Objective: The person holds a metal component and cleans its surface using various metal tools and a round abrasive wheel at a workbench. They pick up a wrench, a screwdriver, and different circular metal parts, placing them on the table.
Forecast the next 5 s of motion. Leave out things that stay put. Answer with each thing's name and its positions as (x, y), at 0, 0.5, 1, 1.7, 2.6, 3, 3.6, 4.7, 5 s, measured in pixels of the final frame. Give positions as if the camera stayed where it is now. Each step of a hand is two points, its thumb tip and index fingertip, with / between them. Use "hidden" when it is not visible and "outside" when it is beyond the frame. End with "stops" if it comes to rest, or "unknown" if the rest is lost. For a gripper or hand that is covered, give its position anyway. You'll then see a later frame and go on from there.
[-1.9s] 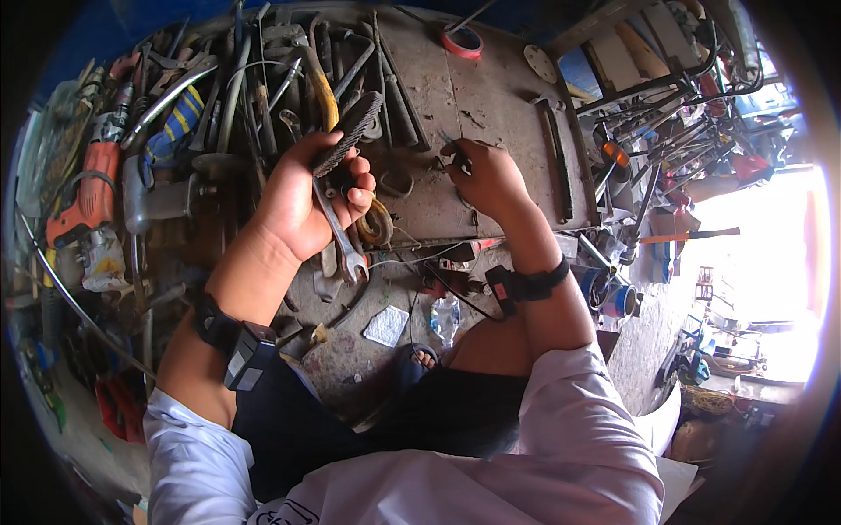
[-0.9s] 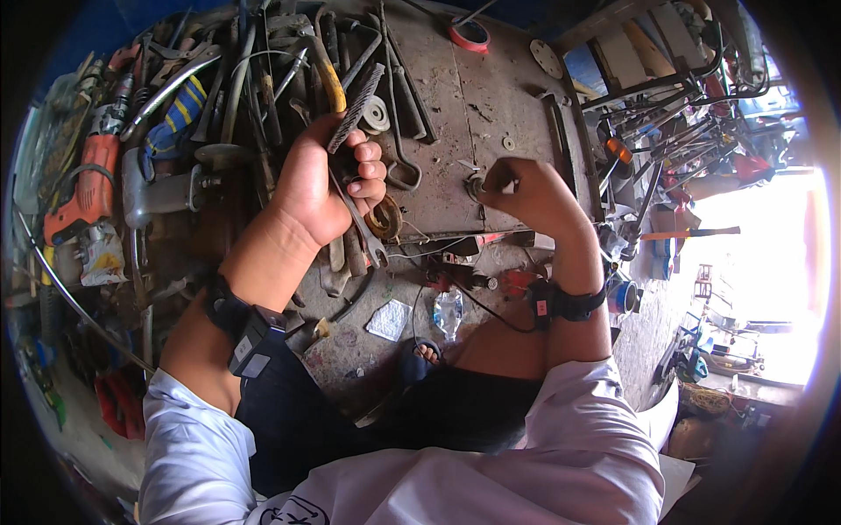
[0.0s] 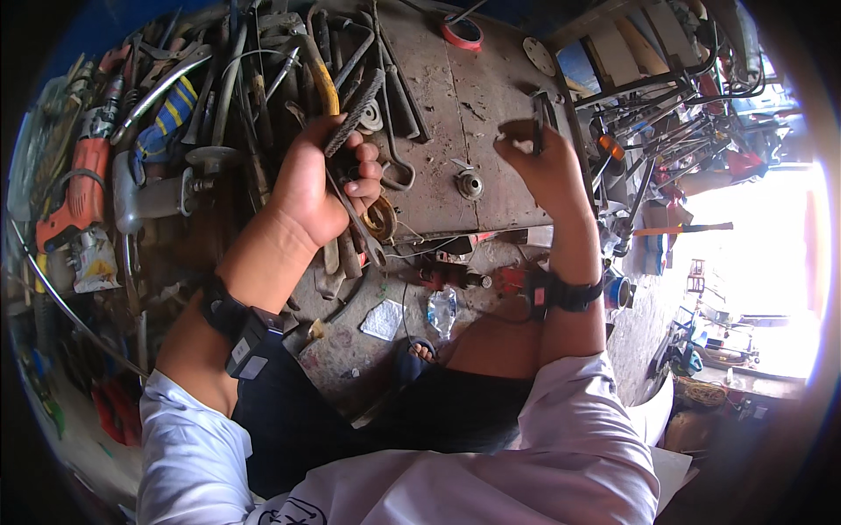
round abrasive flap disc: (355, 112) (352, 113) (343, 113) (351, 114) (352, 108) (357, 64) hidden hidden hidden
slim dark metal hand tool: (539, 131) (451, 176) (516, 130) (568, 162) (542, 135) (578, 127) hidden hidden hidden
round metal hub: (469, 184) (430, 211) (421, 211) (421, 211) (421, 211) (421, 211) (421, 211) hidden hidden
small flat metal washer: (502, 136) (502, 136) (501, 143) (605, 204) stops
dark-handled hammer: (549, 115) (549, 115) (549, 115) (556, 141) (731, 120) stops
left hand: (336, 121)/(345, 143) (334, 121)/(341, 146) (327, 121)/(333, 146) (334, 121)/(341, 146) (332, 113)/(338, 143) (330, 89)/(332, 153) unknown
right hand: (497, 160)/(505, 144) (451, 215)/(450, 194) (499, 145)/(507, 139) (553, 170)/(567, 176) (553, 121)/(517, 110) (585, 145)/(541, 162) unknown

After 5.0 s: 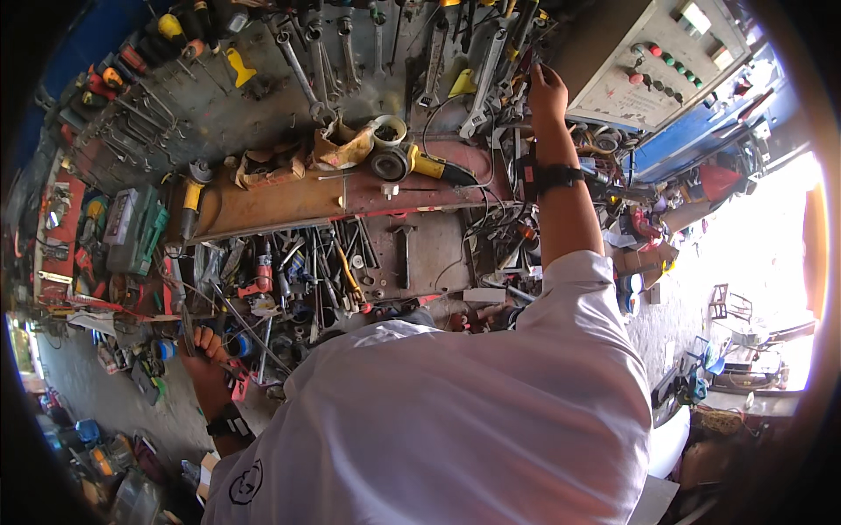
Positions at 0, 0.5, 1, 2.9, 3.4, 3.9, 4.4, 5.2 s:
round abrasive flap disc: (187, 328) (215, 302) (345, 237) hidden hidden hidden hidden hidden
silver combination wrench: (221, 365) (258, 312) (317, 238) hidden (340, 221) (350, 234) (265, 259) (207, 307)
small black metal component: hidden hidden hidden hidden (353, 214) (368, 236) (323, 239) (348, 117)
left hand: (183, 332)/(196, 345) (220, 284)/(234, 301) (310, 210)/(327, 243) (229, 267)/(237, 268) (360, 190)/(372, 196) (357, 211)/(374, 216) (248, 238)/(279, 235) (188, 294)/(202, 288)
right hand: (534, 64)/(535, 64) (512, 91)/(518, 87) (361, 227)/(355, 233) (557, 147)/(558, 149) (415, 195)/(399, 203) (362, 219)/(346, 223) (313, 219)/(316, 226) (344, 125)/(349, 116)

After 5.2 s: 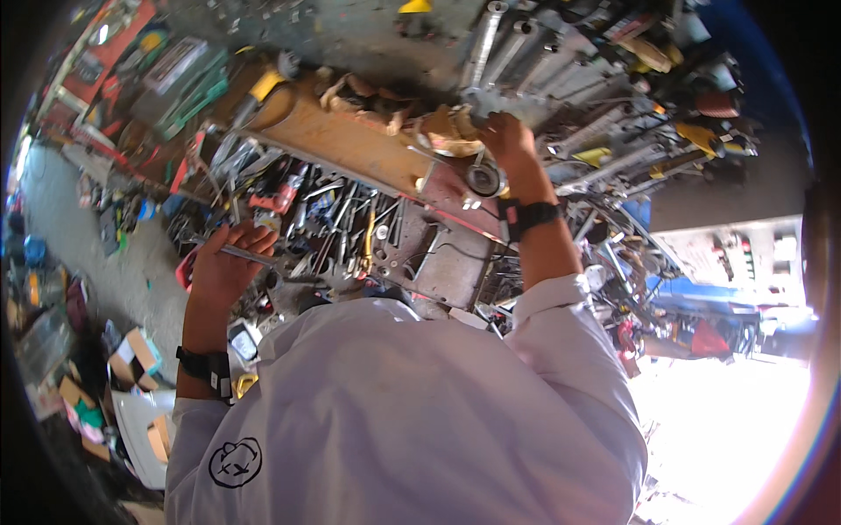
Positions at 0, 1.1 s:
silver combination wrench: (244, 255) (587, 140)
left hand: (224, 228)/(248, 229) (271, 252)/(272, 260)
right hand: (475, 130)/(480, 122) (583, 155)/(568, 159)

